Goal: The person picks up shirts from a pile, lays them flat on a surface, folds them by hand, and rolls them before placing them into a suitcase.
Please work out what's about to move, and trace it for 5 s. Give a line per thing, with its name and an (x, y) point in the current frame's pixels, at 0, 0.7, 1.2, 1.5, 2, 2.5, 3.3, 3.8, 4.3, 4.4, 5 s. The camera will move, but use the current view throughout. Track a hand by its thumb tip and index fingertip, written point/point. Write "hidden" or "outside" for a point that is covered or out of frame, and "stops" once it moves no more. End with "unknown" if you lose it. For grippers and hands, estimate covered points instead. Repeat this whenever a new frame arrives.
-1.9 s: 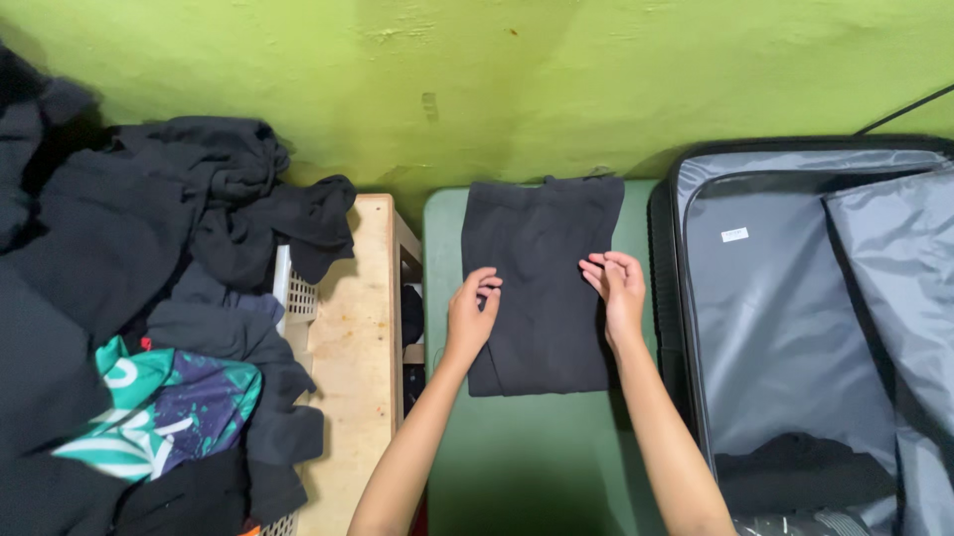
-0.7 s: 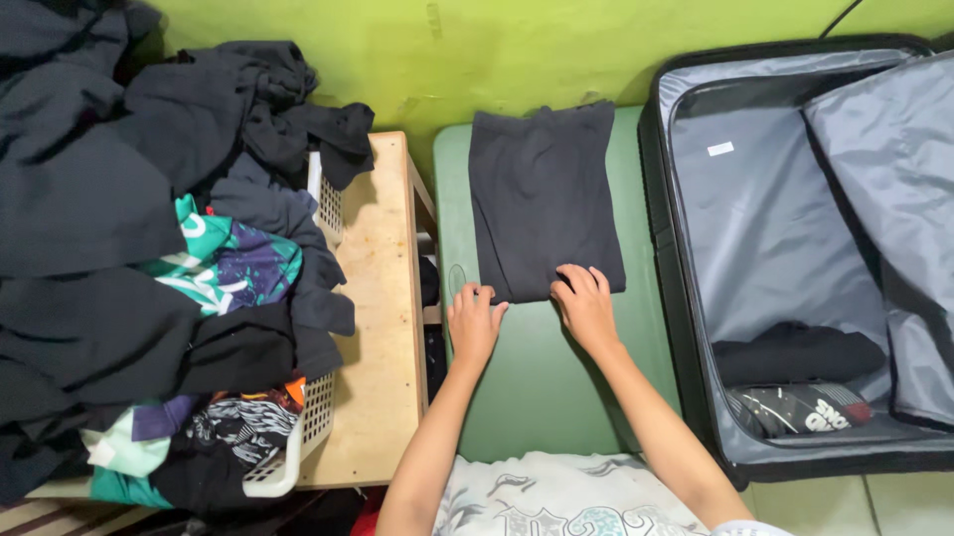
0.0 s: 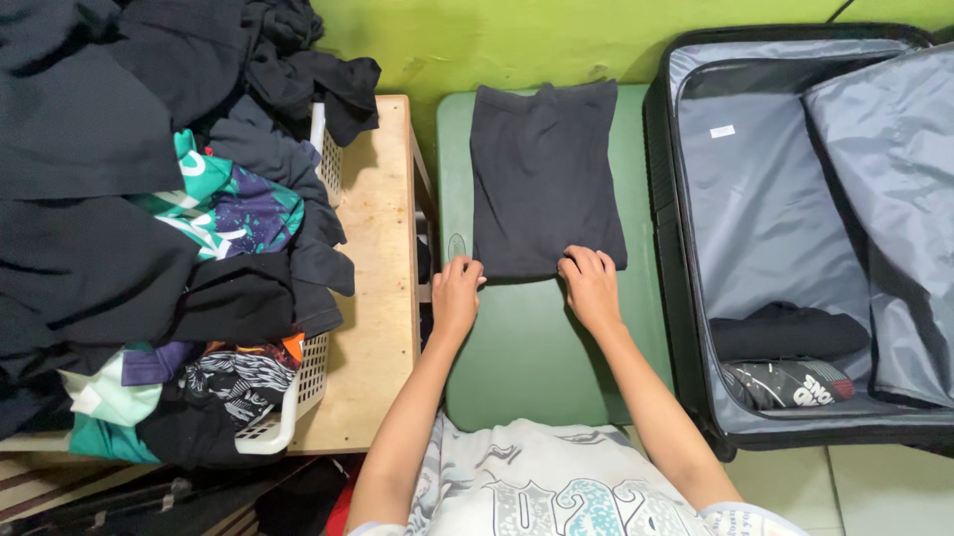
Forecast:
black T-shirt with small white logo: (546, 183) (543, 186) (533, 202) (538, 208) (534, 213) (531, 232) (525, 228) (523, 218) (526, 219) (526, 218) (519, 211)
left hand: (480, 275)/(478, 272) (478, 270)/(470, 265) (468, 291)/(458, 287) (464, 294)/(454, 292) (466, 303)/(458, 300) (462, 315)/(452, 312) (475, 241)/(463, 223) (482, 165)/(485, 151) (469, 142)/(465, 141) (460, 134)/(456, 137) (462, 153)/(432, 130)
right hand: (563, 273)/(563, 265) (607, 258)/(618, 245) (607, 261)/(615, 263) (622, 272)/(629, 275) (608, 279)/(619, 284) (613, 283)/(626, 283) (588, 226)/(603, 207) (562, 158)/(559, 133) (562, 142)/(567, 136) (565, 126)/(568, 127) (563, 133)/(573, 116)

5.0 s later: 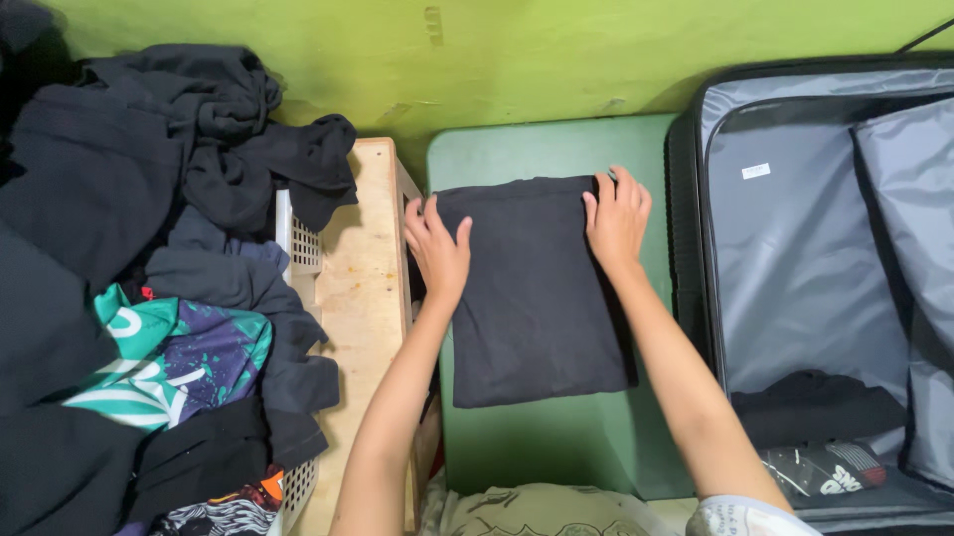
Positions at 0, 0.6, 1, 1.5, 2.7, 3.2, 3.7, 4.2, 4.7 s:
black T-shirt with small white logo: (534, 292) (529, 297) (535, 301) (544, 306) (562, 346) (574, 383) (623, 500) outside (601, 411)
left hand: (468, 222)/(434, 198) (452, 300)/(432, 280) (535, 406)/(512, 359) (522, 392)/(531, 364) (586, 457)/(603, 429) (641, 447)/(676, 440) (649, 495)/(636, 490) (606, 483)/(606, 488) (584, 351)/(589, 346)
right hand: (585, 196)/(597, 178) (602, 296)/(631, 278) (578, 375)/(607, 341) (565, 410)/(564, 370) (595, 399)/(604, 388) (637, 416)/(633, 406) (695, 510)/(665, 487) (675, 527)/(680, 463) (678, 365)/(666, 348)

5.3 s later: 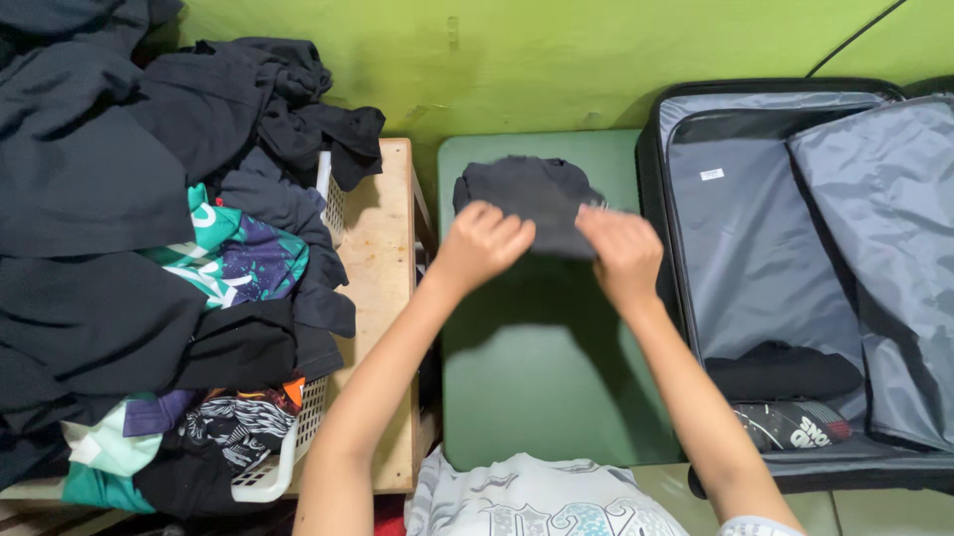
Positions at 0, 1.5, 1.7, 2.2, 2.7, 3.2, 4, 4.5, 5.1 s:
black T-shirt with small white logo: (529, 208) (517, 317) (519, 317) (524, 317) (529, 319) (530, 319) (522, 315) (516, 309) (518, 307)
left hand: (516, 237)/(524, 226) (477, 397)/(468, 390) (471, 396)/(464, 387) (471, 403)/(465, 374) (537, 422)/(545, 396) (516, 407)/(529, 381) (511, 371)/(506, 348) (516, 387)/(524, 360) (513, 373)/(522, 350)
right hand: (602, 233)/(583, 221) (584, 381)/(588, 374) (592, 377)/(595, 372) (591, 376)/(593, 366) (577, 395)/(569, 378) (555, 403)/(553, 376) (539, 371)/(543, 358) (531, 355)/(546, 339) (526, 377)/(531, 350)

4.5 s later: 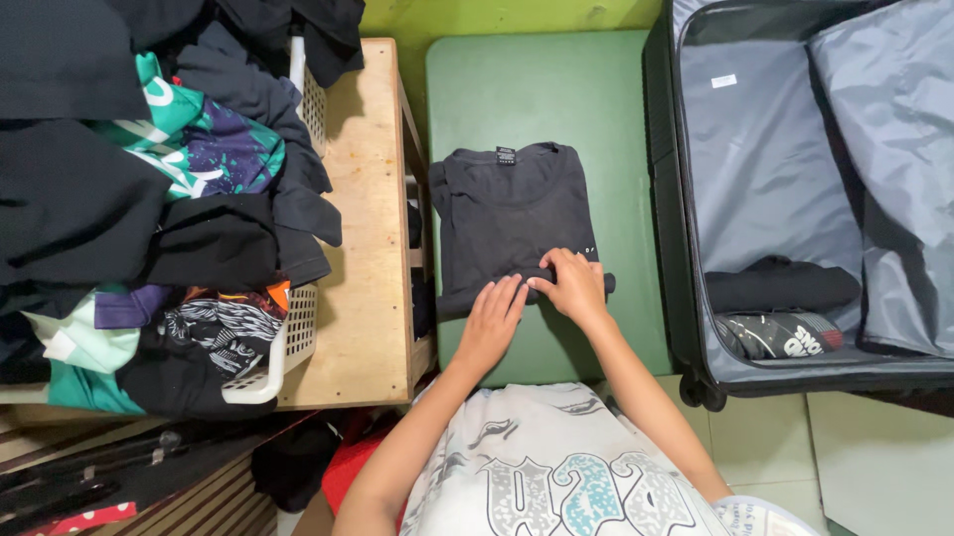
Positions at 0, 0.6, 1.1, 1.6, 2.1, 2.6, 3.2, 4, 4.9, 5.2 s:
black T-shirt with small white logo: (516, 235) (517, 232) (514, 227) (518, 227) (516, 245) (515, 251) (534, 267) (551, 272) (571, 301) (569, 299)
left hand: (514, 314)/(523, 287) (512, 300)/(521, 276) (511, 293)/(518, 262) (514, 273)/(493, 267) (517, 287)/(489, 297) (511, 324)/(518, 306) (533, 338)/(542, 319) (548, 328)/(551, 300) (581, 337)/(568, 315) (593, 350)/(589, 320)
right hand: (531, 283)/(546, 266) (525, 305)/(531, 277) (524, 290)/(528, 264) (524, 267)/(535, 252) (527, 257)/(539, 265) (525, 260)/(538, 268) (544, 278)/(557, 286) (580, 337)/(572, 305) (588, 327)/(583, 302) (584, 311)/(574, 291)

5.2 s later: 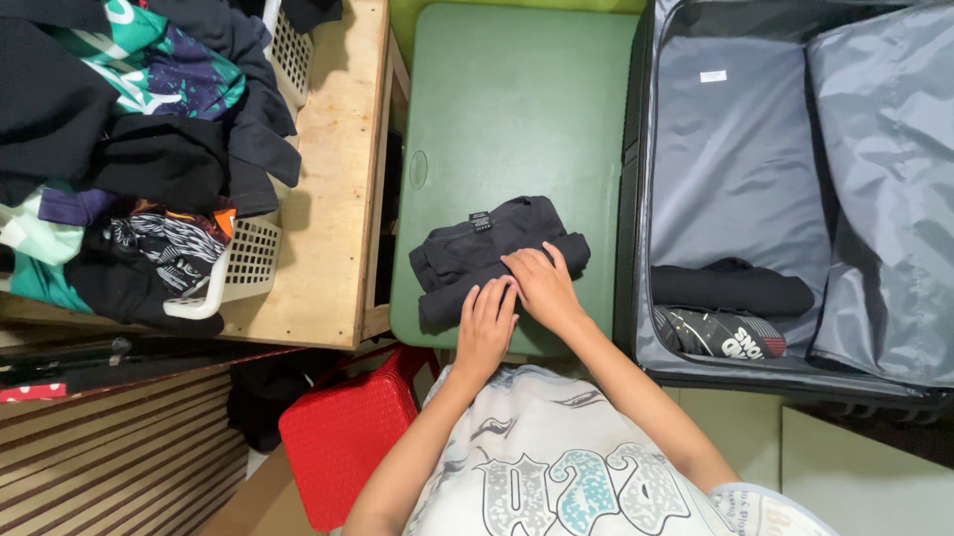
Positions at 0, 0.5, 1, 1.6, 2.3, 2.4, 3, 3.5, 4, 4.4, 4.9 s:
black T-shirt with small white logo: (499, 265) (496, 258) (492, 249) (487, 238) (487, 229) (486, 229) (492, 232) (556, 229) (744, 214) (847, 188) (754, 229)
left hand: (516, 318)/(513, 287) (500, 295)/(500, 268) (507, 286)/(487, 244) (504, 277)/(472, 215) (499, 260)/(467, 200) (498, 259)/(467, 200) (484, 260)/(477, 209) (538, 235)/(553, 196) (717, 210)/(757, 173) (817, 189)/(867, 157) (725, 221)/(744, 194)
right hand: (514, 280)/(507, 258) (514, 282)/(510, 264) (513, 272)/(499, 245) (511, 264)/(487, 213) (510, 243)/(480, 200) (509, 242)/(479, 200) (521, 257)/(486, 192) (579, 273)/(557, 179) (752, 240)/(768, 182) (854, 211)/(880, 168) (764, 247)/(775, 201)

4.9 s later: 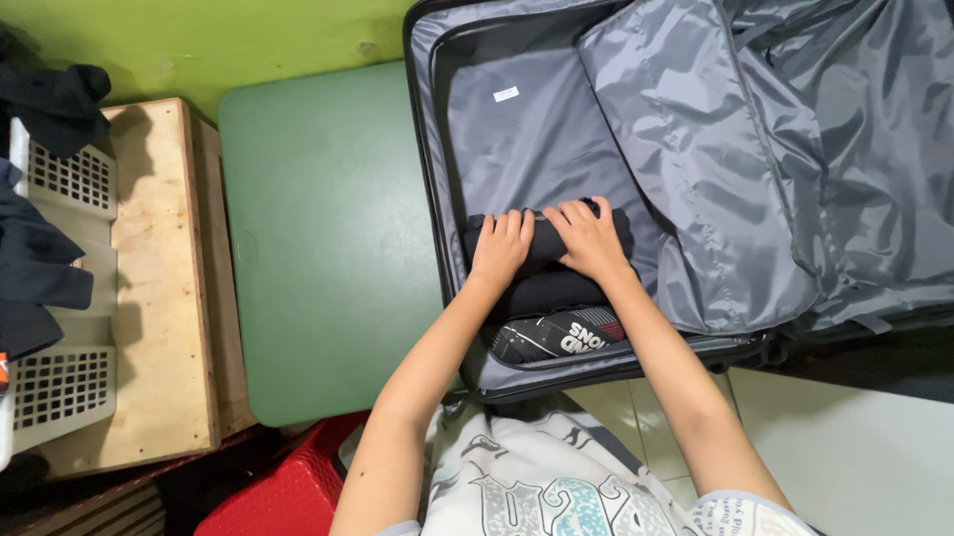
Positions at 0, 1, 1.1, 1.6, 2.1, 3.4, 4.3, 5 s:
black T-shirt with small white logo: (546, 238) (548, 244) (548, 245) (550, 253) (555, 261) (550, 264) (526, 270) (526, 270)
left hand: (523, 236)/(528, 209) (534, 257)/(499, 237) (534, 258)/(498, 243) (532, 272)/(499, 252) (537, 275)/(496, 274) (511, 284)/(503, 273) (337, 252)/(319, 221) (76, 279)/(1, 252)
right hand: (561, 252)/(547, 211) (534, 234)/(544, 223) (535, 234)/(545, 226) (542, 233)/(555, 237) (546, 244)/(556, 249) (540, 240)/(544, 239) (378, 213)/(370, 183) (144, 203)/(98, 163)

